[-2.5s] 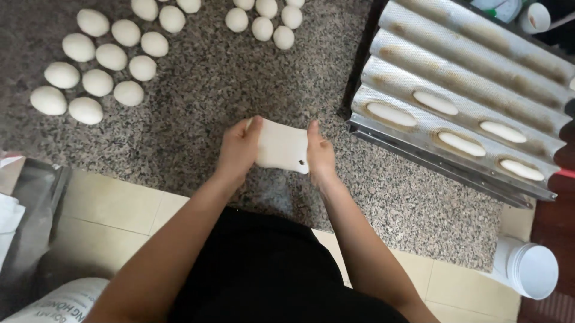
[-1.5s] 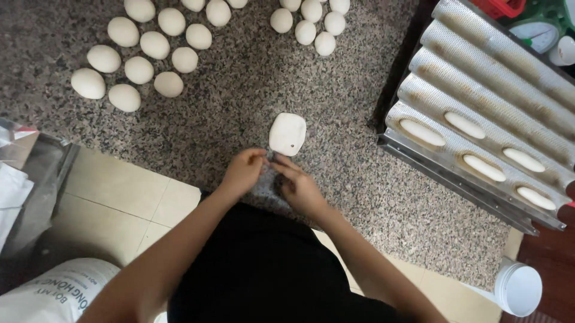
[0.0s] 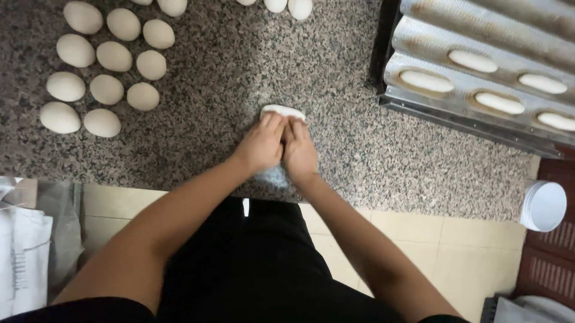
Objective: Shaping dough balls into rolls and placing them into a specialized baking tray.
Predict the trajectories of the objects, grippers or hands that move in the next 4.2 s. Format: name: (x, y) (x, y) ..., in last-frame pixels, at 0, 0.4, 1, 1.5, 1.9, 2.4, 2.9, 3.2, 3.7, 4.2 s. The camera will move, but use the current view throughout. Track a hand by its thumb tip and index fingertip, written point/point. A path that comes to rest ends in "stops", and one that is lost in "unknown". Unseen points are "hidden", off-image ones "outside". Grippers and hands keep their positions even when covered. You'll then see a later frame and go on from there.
white dough piece: (283, 113) (282, 118) (279, 125) (280, 128) (277, 134) (279, 134) hidden hidden hidden hidden
left hand: (278, 142)/(284, 120) (277, 144)/(282, 120) (275, 152)/(282, 129) (275, 162)/(279, 132) (269, 162)/(274, 138) (269, 147)/(273, 138) (287, 159)/(275, 122) (298, 134)/(296, 94) (299, 144)/(301, 107) (307, 125)/(299, 84)
right hand: (288, 140)/(286, 120) (282, 143)/(286, 123) (280, 151)/(286, 128) (280, 154)/(286, 131) (279, 162)/(280, 141) (288, 153)/(286, 142) (273, 154)/(284, 129) (284, 131)/(297, 105) (274, 142)/(297, 112) (292, 112)/(304, 89)

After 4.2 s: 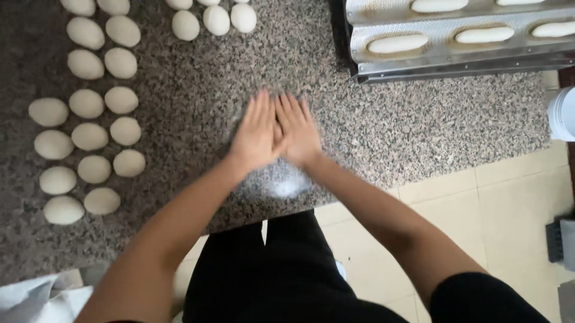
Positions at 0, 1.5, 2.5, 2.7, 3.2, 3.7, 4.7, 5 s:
white dough piece: (85, 65) (85, 65) (85, 65) (56, 39) (75, 50) (243, 133) (269, 140) (268, 158)
left hand: (292, 132)/(270, 94) outside (154, 33)/(148, 27) (39, 30)/(32, 27) (81, 58)/(63, 48) (241, 145)/(225, 124) (238, 131)/(245, 131) (227, 144)/(264, 140)
right hand: (273, 124)/(277, 97) outside (378, 21)/(377, 15) (288, 60)/(288, 55) (203, 117)/(198, 111) (238, 112)/(232, 127) (290, 93)/(289, 119) (289, 117)/(246, 148)

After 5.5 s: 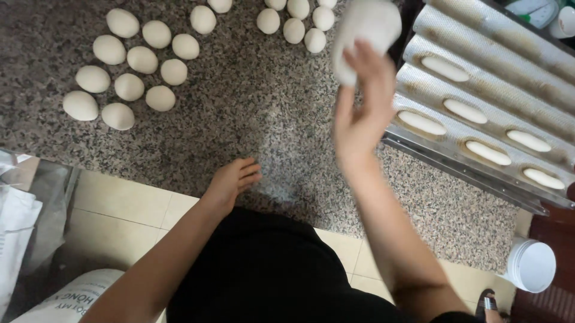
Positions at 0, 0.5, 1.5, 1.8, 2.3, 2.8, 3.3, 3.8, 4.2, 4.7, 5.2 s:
white dough piece: (367, 34) (285, 128) (279, 128) (282, 140) (281, 133) (281, 139) (278, 145) (277, 148) stops
left hand: (246, 157)/(251, 160) (279, 116)/(281, 105) (277, 151)/(283, 132) (274, 147)/(281, 130) (274, 157)/(281, 138) (274, 163)/(281, 143) (267, 174)/(277, 148) (268, 171)/(274, 150) (266, 163)/(270, 160) (283, 172)/(273, 135) (289, 171)/(285, 126)
right hand: (340, 85)/(338, 58) (294, 125)/(292, 106) (283, 155)/(287, 132) (292, 147)/(288, 134) (284, 157)/(284, 140) (280, 168)/(284, 146) (277, 174)/(283, 153) (277, 174)/(282, 152) (281, 169)/(279, 158) (262, 168)/(278, 141) (268, 167)/(284, 140)

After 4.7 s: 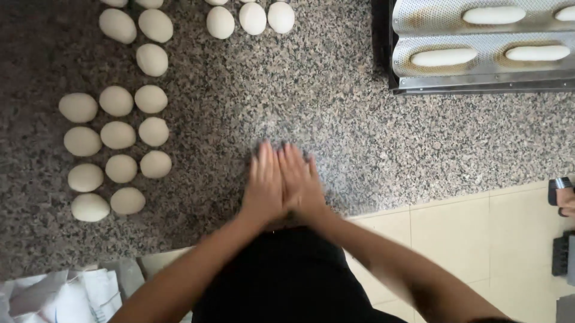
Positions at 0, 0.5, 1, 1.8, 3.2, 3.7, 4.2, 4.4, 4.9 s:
white dough piece: (284, 165) (286, 165) (285, 158) (298, 184) (536, 3) outside stops
white dough piece: (152, 59) (152, 59) (152, 59) (152, 59) (152, 59) (152, 59) (166, 48) (219, 73) (265, 141)
left hand: (298, 188)/(274, 152) (304, 188)/(283, 140) (305, 189)/(291, 139) (272, 195)/(278, 176) (485, 15)/(487, 3) (291, 60)/(290, 51) (166, 46)/(158, 59) (226, 84)/(212, 73) (262, 153)/(262, 144)
right hand: (275, 185)/(282, 151) (281, 183)/(287, 149) (273, 174)/(284, 138) (314, 193)/(311, 171) (562, 16)/outside (457, 75)/(455, 70) (267, 140)/(260, 135) (255, 131)/(253, 122) (265, 114)/(260, 126)

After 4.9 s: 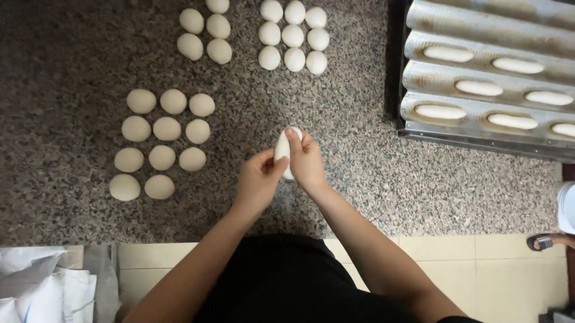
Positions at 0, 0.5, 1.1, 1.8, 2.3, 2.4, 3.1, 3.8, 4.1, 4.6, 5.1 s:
white dough piece: (287, 153) (294, 149) (304, 173) (308, 150) (308, 142) (303, 141) (298, 153) (301, 154) (303, 160) (301, 162) (301, 173)
left hand: (286, 159)/(285, 154) (296, 136)/(293, 133) (279, 144)/(309, 161) (281, 175)/(275, 161) (300, 156)/(305, 138) (295, 165)/(302, 145) (293, 178)/(299, 158) (292, 182)/(302, 160) (295, 185)/(302, 164) (291, 186)/(299, 164) (297, 166)/(298, 166)
right hand: (290, 130)/(283, 140) (317, 137)/(300, 136) (327, 150)/(284, 162) (321, 190)/(300, 172) (328, 164)/(314, 134) (314, 172)/(312, 144) (302, 183)/(305, 160) (301, 182)/(301, 161) (300, 185)/(307, 164) (301, 188)/(306, 167) (308, 177)/(306, 164)

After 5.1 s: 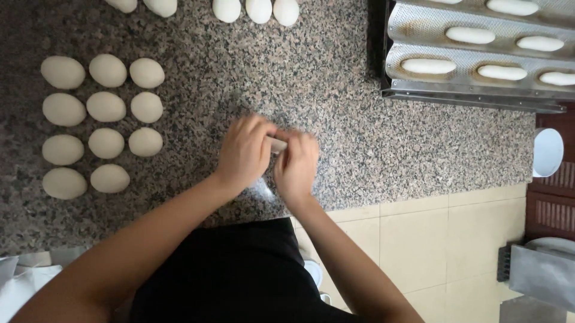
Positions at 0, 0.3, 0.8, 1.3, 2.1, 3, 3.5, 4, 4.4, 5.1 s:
white dough piece: (277, 144) (269, 160) (276, 138) (277, 147) (279, 161) (502, 101) outside outside outside hidden
left hand: (271, 136)/(273, 136) (275, 200)/(263, 153) (281, 163)/(273, 110) (279, 138)/(280, 90) (260, 178)/(266, 145) (486, 113)/(479, 102) (574, 32)/outside outside (453, 73)/(451, 70) outside
right hand: (284, 149)/(281, 134) (264, 173)/(270, 144) (253, 170)/(273, 118) (281, 116)/(292, 93) (290, 175)/(309, 143) (512, 116)/(506, 96) outside outside (521, 62)/(494, 84) (290, 72)/(283, 61)

